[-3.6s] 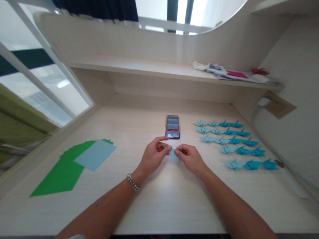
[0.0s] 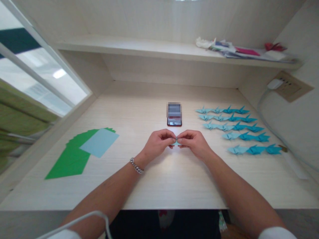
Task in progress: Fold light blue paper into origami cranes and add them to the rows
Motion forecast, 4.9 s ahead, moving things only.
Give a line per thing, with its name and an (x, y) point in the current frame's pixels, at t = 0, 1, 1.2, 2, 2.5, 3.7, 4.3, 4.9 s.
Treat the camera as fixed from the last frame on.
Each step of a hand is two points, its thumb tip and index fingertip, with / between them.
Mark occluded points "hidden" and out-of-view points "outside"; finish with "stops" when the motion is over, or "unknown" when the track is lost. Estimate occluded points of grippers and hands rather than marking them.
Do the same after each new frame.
folded light blue origami paper: (176, 142) (176, 140) (176, 142) (174, 132) (175, 137) (177, 141) (175, 140) (175, 144)
left hand: (176, 140)/(177, 140) (176, 139)/(176, 137) (176, 140)/(175, 136) (171, 133)/(170, 129) (173, 135)/(173, 130) (175, 140)/(176, 138) (175, 140)/(174, 136) (174, 141)/(172, 137)
right hand: (178, 141)/(178, 138) (177, 140)/(178, 137) (177, 140)/(177, 135) (180, 134)/(178, 131) (177, 135)/(176, 136) (178, 138)/(177, 137) (177, 140)/(176, 139) (176, 142)/(176, 144)

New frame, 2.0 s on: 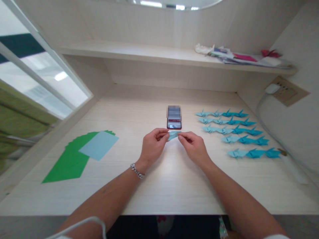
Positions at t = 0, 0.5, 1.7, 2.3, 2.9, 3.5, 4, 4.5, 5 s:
folded light blue origami paper: (173, 135) (175, 140) (177, 144) (175, 144) (175, 147) (176, 135) stops
left hand: (171, 136)/(170, 132) (172, 138)/(172, 133) (174, 143)/(176, 142) (175, 143)/(174, 140) (173, 144)/(171, 141) (172, 136)/(170, 133) (174, 139)/(173, 138) (175, 137)/(171, 134) (175, 138)/(174, 138)
right hand: (180, 138)/(178, 134) (177, 139)/(175, 139) (178, 141)/(176, 140) (177, 143)/(175, 142) (176, 145)/(176, 147) (180, 135)/(179, 135) (178, 138)/(178, 136) stops

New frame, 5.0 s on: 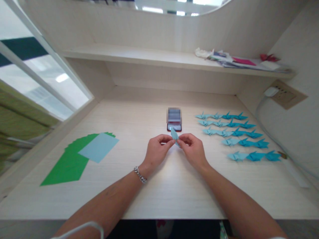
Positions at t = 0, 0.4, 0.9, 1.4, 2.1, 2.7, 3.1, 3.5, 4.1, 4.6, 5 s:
folded light blue origami paper: (174, 135) (175, 136) (176, 137) (179, 135) (179, 137) (177, 140) (176, 141) (176, 143) (177, 146) (178, 148) (180, 150)
left hand: (175, 141)/(174, 141) (175, 142)/(175, 141) (176, 143)/(177, 141) (177, 145)/(181, 142) (176, 143)/(179, 141) (175, 141)/(176, 141) (176, 141)/(175, 140) (177, 142)/(177, 142) (178, 144)/(178, 146) (180, 147)/(179, 149) (181, 149)/(180, 150)

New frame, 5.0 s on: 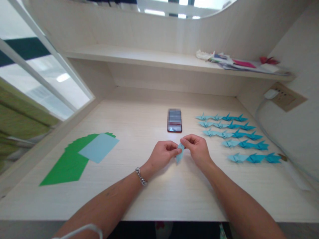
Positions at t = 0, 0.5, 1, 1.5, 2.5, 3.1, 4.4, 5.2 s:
folded light blue origami paper: (180, 151) (176, 145) (175, 140) (177, 146) (177, 140) (177, 140) (177, 145) (176, 145)
left hand: (182, 150)/(180, 152) (177, 144)/(177, 145) (176, 141)/(174, 142) (178, 144)/(176, 145) (177, 144)/(173, 140) (176, 144)/(175, 140) (176, 148)/(176, 145) (177, 148)/(175, 145)
right hand: (181, 140)/(182, 142) (175, 147)/(178, 148) (180, 142)/(181, 141) (182, 139)/(183, 134) (178, 144)/(179, 142) (178, 144)/(179, 142) (179, 145)/(179, 143) (177, 147)/(180, 144)

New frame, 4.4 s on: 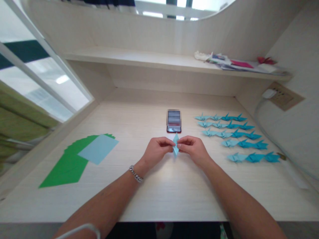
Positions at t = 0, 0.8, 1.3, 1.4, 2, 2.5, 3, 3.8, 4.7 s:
right hand: (178, 146)/(178, 143) (176, 148)/(179, 144) (176, 145)/(181, 140) (176, 145)/(180, 139) (176, 143)/(173, 138) (176, 144)/(174, 143) (177, 147)/(177, 144) stops

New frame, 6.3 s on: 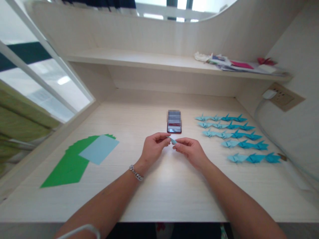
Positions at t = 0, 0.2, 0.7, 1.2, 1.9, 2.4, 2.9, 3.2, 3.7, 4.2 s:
folded light blue origami paper: (173, 141) (172, 140) (175, 139) (175, 141) (177, 145) (177, 149) (177, 149) (177, 149) (176, 147) (176, 146)
left hand: (171, 140)/(171, 136) (173, 141)/(170, 135) (175, 144)/(174, 140) (174, 142)/(174, 140) (177, 146)/(176, 145) (178, 150)/(177, 148) (179, 148)/(176, 147) (180, 149)/(177, 148) (178, 147)/(176, 146) (177, 145)/(176, 147)

